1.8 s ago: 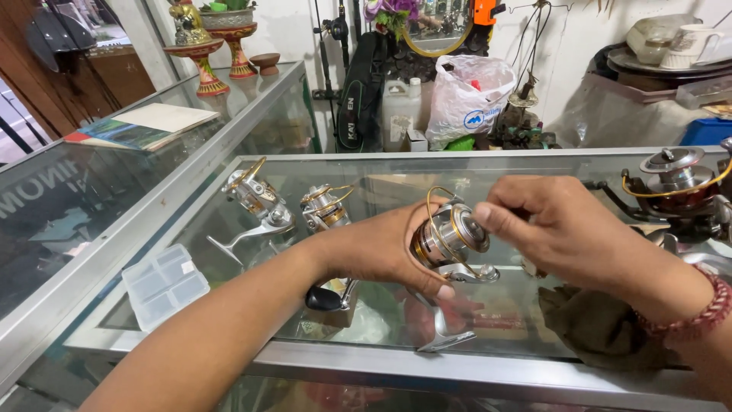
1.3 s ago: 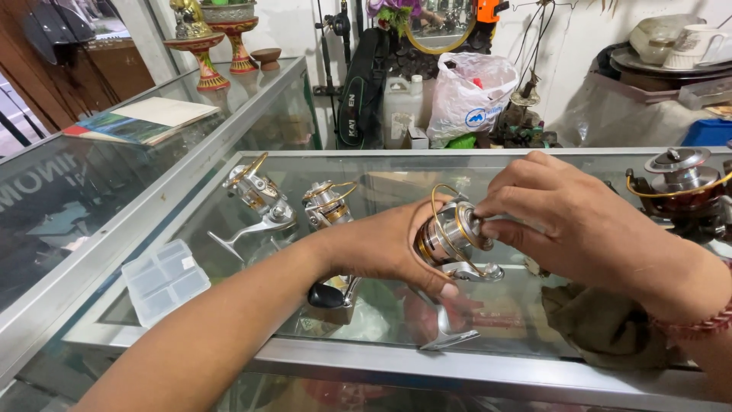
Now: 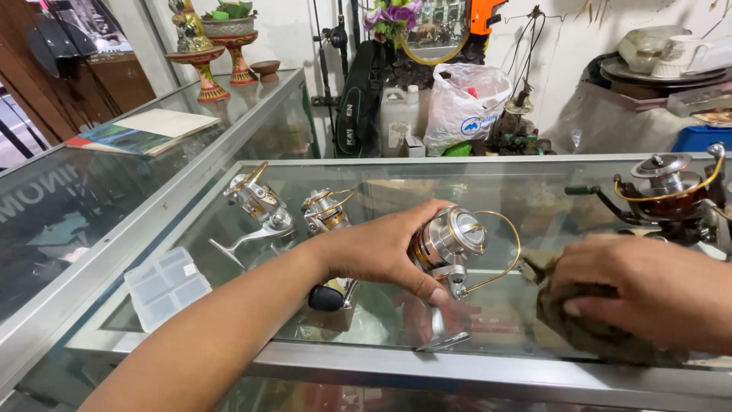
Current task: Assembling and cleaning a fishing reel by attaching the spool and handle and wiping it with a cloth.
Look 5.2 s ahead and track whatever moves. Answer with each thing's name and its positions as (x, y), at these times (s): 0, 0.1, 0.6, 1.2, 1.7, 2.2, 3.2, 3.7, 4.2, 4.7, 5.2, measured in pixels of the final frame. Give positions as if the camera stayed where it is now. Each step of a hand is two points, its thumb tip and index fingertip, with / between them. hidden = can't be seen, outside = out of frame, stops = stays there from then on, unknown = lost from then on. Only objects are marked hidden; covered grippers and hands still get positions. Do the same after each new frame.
silver and gold fishing reel: (441, 248) (442, 248) (442, 249) (436, 251) (438, 248) (432, 246) (439, 250) (441, 247) (437, 211) (447, 224) (443, 229)
olive green cloth: (583, 320) (593, 287) (533, 291) (509, 293) (588, 264) (578, 325) (572, 275) (541, 258) (562, 306) (516, 274) (516, 275)
left hand: (442, 299)/(464, 220) (442, 299)/(465, 218) (440, 293)/(463, 221) (432, 293)/(466, 229) (435, 296)/(465, 230) (439, 295)/(460, 233) (433, 297)/(464, 225) (430, 299)/(468, 201) (457, 259)/(434, 150) (468, 269)/(463, 181) (460, 271)/(464, 201)
right hand: (571, 312)/(555, 306) (588, 241)/(576, 224) (475, 213)/(451, 201) (476, 261)/(450, 233) (630, 193)/(596, 174) (469, 238)/(469, 229) (570, 195)/(568, 183) (548, 175)/(524, 149) (533, 240)/(512, 223) (487, 204)/(468, 171) (507, 211)/(503, 197)

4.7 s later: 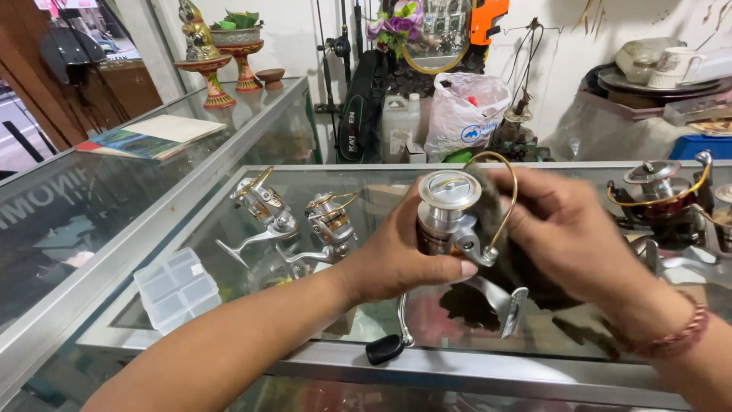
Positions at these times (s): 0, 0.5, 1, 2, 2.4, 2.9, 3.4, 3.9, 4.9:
silver and gold fishing reel: (448, 227) (444, 232) (441, 230) (449, 266) (446, 247) (441, 244) (445, 254) (444, 249) (432, 225)
olive green cloth: (515, 275) (515, 275) (517, 285) (543, 281) (528, 253) (482, 275) (495, 284) (500, 263) (493, 318)
left hand: (469, 269)/(464, 186) (461, 271)/(464, 205) (459, 268)/(471, 201) (426, 311)/(476, 233) (427, 268)/(467, 216) (441, 282)/(466, 219) (444, 292)/(473, 235) (441, 288)/(468, 233) (441, 260)/(457, 198)
right hand: (487, 208)/(469, 176) (505, 215)/(502, 201) (524, 258)/(491, 236) (520, 213)/(504, 207) (557, 179)/(576, 193) (493, 272)/(448, 240) (519, 257)/(500, 248) (507, 232)/(499, 220) (485, 277)/(465, 239)

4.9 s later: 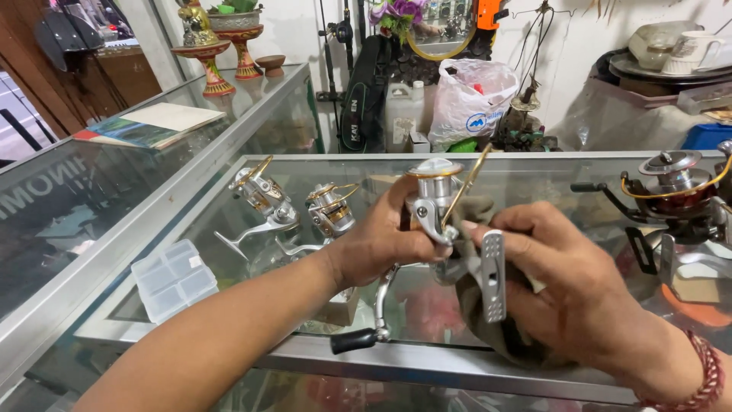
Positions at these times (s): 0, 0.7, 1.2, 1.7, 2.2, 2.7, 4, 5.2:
silver and gold fishing reel: (435, 217) (442, 207) (419, 187) (416, 182) (413, 189) (399, 171) (494, 167) (442, 251)
olive green cloth: (498, 315) (546, 240) (495, 238) (441, 241) (451, 262) (563, 269) (576, 263) (576, 263)
left hand: (444, 255)/(461, 189) (461, 254)/(453, 157) (444, 202)/(431, 183) (443, 193)/(428, 185) (452, 214)/(422, 165) (432, 192)/(403, 153) (456, 259)/(455, 205) (408, 191)/(415, 230)
right hand: (490, 273)/(470, 233) (542, 193)/(546, 171) (512, 239)/(485, 185) (462, 297)/(430, 268) (462, 252)/(453, 231) (583, 181)/(598, 168) (518, 230)/(515, 242) (529, 332)/(527, 348)

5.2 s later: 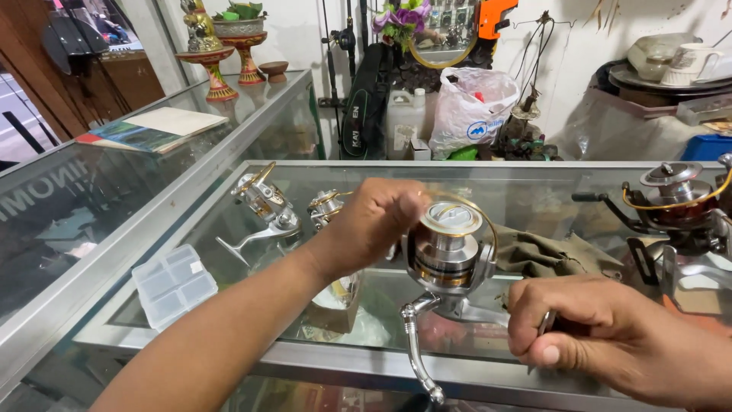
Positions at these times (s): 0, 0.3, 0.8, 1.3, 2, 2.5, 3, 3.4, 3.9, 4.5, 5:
silver and gold fishing reel: (446, 263) (504, 234) (485, 248) (454, 240) (476, 258) (459, 254) (463, 248) (448, 247) (465, 242) (465, 257) (456, 264)
olive green cloth: (549, 256) (549, 256) (549, 256) (549, 256) (549, 256) (549, 256) (568, 300) (517, 321) (550, 299) (594, 325) (503, 320)
left hand: (413, 203)/(419, 242) (414, 184)/(425, 169) (489, 298)/(443, 231) (426, 275)/(445, 248) (430, 268)/(444, 274) (403, 274)/(443, 248) (436, 269)/(454, 245) (449, 293)/(434, 258) (435, 272)/(450, 258) (443, 263)/(463, 253) (430, 271)/(454, 254)
right hand: (533, 346)/(530, 363) (570, 339)/(547, 341) (497, 383)/(490, 361) (511, 307)/(498, 282) (509, 304)/(521, 319) (510, 310)/(536, 309) (606, 261)/(621, 245) (541, 318)/(513, 283) (479, 336)/(463, 286) (631, 287)/(614, 251) (516, 332)/(512, 274)

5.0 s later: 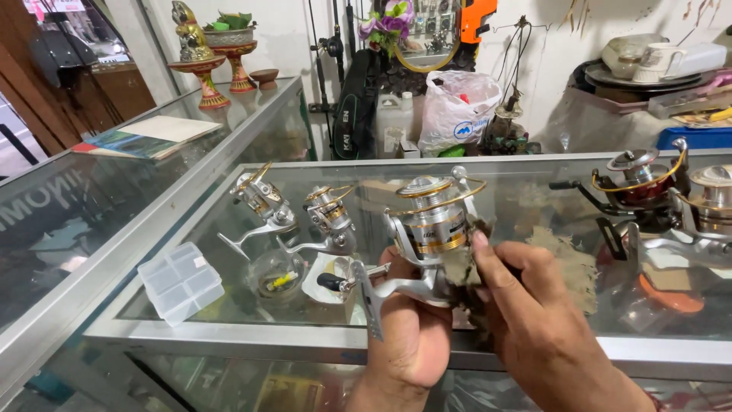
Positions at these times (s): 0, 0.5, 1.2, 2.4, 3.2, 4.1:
silver and gold fishing reel: (433, 232) (442, 219) (445, 240) (465, 238) (451, 245) (465, 253)
olive green cloth: (471, 272) (489, 249) (483, 263) (507, 273) (530, 284) (542, 249)
left hand: (411, 239)/(432, 225) (405, 252)/(422, 241) (419, 247)/(432, 246) (436, 248)/(441, 252) (415, 256)/(422, 237) (478, 285)/(441, 231)
right hand: (488, 290)/(481, 238) (458, 286)/(431, 246) (491, 279)/(493, 223) (516, 269)/(516, 213) (543, 294)/(543, 273) (544, 191)/(544, 189)

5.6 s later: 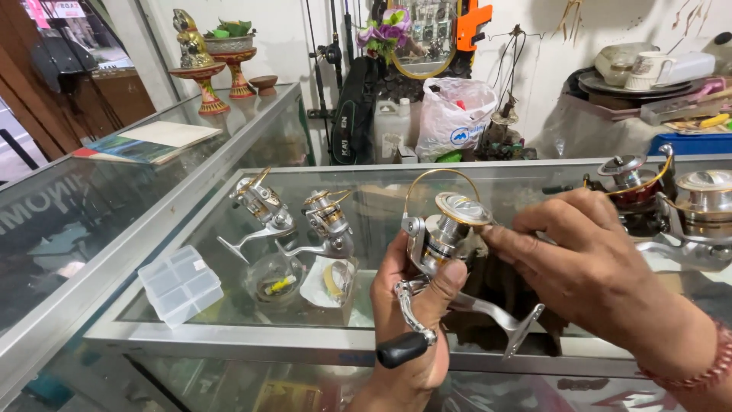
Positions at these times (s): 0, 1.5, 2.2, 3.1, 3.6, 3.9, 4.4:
silver and gold fishing reel: (446, 246) (474, 250) (445, 244) (433, 246) (412, 242) (449, 256) (443, 255)
olive green cloth: (503, 292) (530, 267) (484, 265) (490, 273) (475, 282) (521, 263) (544, 254)
left hand: (459, 266)/(434, 228) (476, 271)/(458, 232) (445, 268)/(426, 226) (417, 262)/(429, 236) (398, 254)/(417, 241) (434, 273)/(439, 236) (425, 267)/(435, 238)
right hand: (509, 247)/(491, 230) (524, 198)/(508, 181) (502, 266)/(479, 239) (501, 244)/(489, 216) (481, 308)/(472, 282) (532, 198)/(496, 200) (566, 164)/(570, 158)

